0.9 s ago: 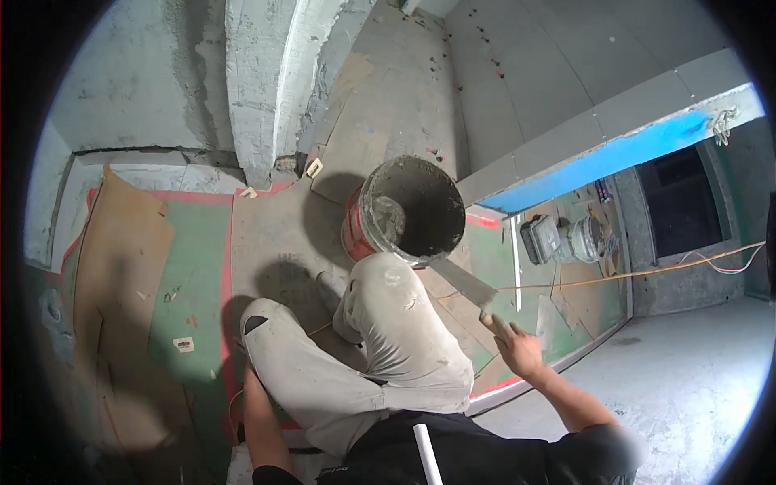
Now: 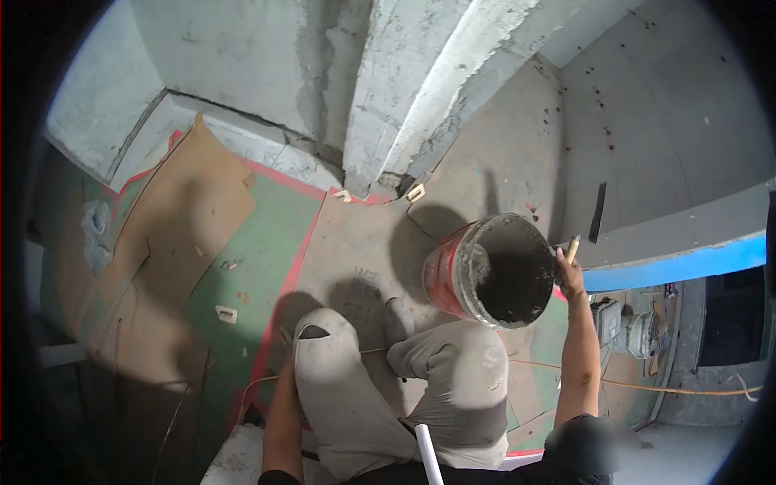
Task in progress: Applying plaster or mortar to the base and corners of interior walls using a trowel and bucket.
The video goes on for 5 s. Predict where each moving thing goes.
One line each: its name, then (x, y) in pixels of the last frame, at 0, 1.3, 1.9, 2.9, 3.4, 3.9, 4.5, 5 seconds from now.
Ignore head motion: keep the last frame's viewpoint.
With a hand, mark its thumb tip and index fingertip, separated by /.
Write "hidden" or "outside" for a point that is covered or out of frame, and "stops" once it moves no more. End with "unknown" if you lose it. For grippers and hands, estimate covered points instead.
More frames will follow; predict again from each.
red and white mortar bucket: (490, 270) (512, 300) (509, 302) (507, 309) (504, 299) (504, 296) (503, 303) (509, 316)
metal trowel with wooden handle: (590, 226) (602, 299) (584, 341) (601, 341) (596, 334) (593, 331) (596, 333) (603, 343)
right hand: (560, 252)/(555, 258) (569, 322)/(571, 322) (562, 350)/(567, 344) (571, 357)/(573, 350) (567, 346)/(572, 340) (567, 344)/(570, 338) (570, 347)/(573, 341) (571, 364)/(578, 352)

